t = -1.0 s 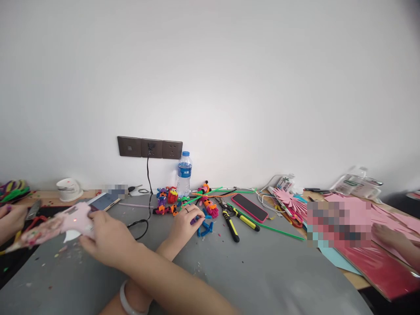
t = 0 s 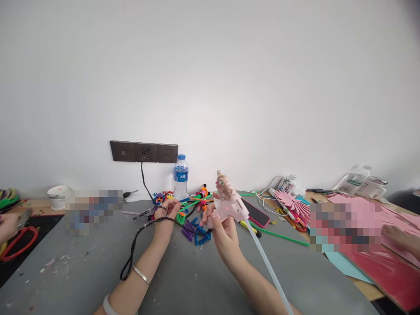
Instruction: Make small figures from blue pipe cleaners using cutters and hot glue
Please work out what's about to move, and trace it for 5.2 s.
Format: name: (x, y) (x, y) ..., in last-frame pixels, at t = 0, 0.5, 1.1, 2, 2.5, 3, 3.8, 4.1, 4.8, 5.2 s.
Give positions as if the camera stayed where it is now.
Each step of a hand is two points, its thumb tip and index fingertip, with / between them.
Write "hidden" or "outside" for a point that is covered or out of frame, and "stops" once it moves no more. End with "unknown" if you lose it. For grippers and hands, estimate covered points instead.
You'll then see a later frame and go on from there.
pink hot glue gun: (228, 201) (211, 215) stops
small blue pipe cleaner piece: (183, 211) (179, 204) (182, 204) stops
right hand: (214, 211)/(210, 207) (204, 222)/(196, 224) (201, 222)/(195, 228) (203, 221)/(199, 232) (205, 218)/(202, 230) (205, 218)/(202, 227) (202, 222)/(200, 231) (204, 219)/(203, 232) (202, 221)/(201, 235) (203, 220)/(202, 230)

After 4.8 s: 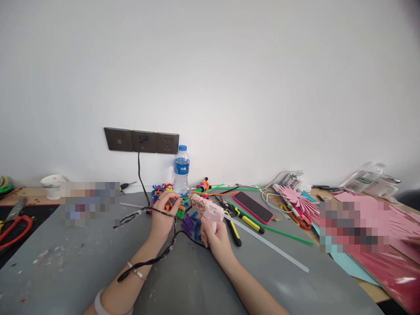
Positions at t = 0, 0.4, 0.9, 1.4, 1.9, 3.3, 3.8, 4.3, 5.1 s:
pink hot glue gun: (209, 211) (210, 210) (217, 207) (213, 209) (212, 210) (89, 199) (75, 248) (83, 251) (83, 251)
small blue pipe cleaner piece: (182, 197) (183, 197) (182, 197) (182, 197) (183, 197) hidden (198, 215) (187, 202) (189, 203)
left hand: (180, 198)/(181, 201) (179, 199)/(179, 200) (179, 199)/(179, 201) (180, 198)/(179, 200) (180, 198)/(179, 201) (205, 224)/(202, 226) (198, 218)/(198, 220) (186, 204)/(185, 205) (187, 203)/(186, 206)
right hand: (203, 217)/(201, 231) (204, 216)/(202, 226) (209, 212)/(205, 219) (205, 216)/(199, 218) (205, 216)/(200, 220) (76, 221)/(98, 205) (83, 273)/(85, 245) (194, 245)/(194, 244) (205, 200)/(206, 202)

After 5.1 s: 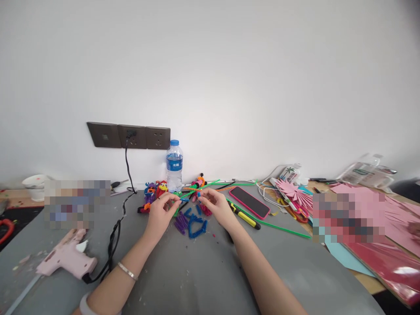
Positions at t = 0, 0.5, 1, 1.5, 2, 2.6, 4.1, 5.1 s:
small blue pipe cleaner piece: (182, 200) (188, 205) stops
left hand: (179, 201)/(179, 203) (185, 205)/(184, 208) stops
right hand: (198, 197)/(200, 199) (194, 203)/(196, 204) (193, 204)/(193, 206) stops

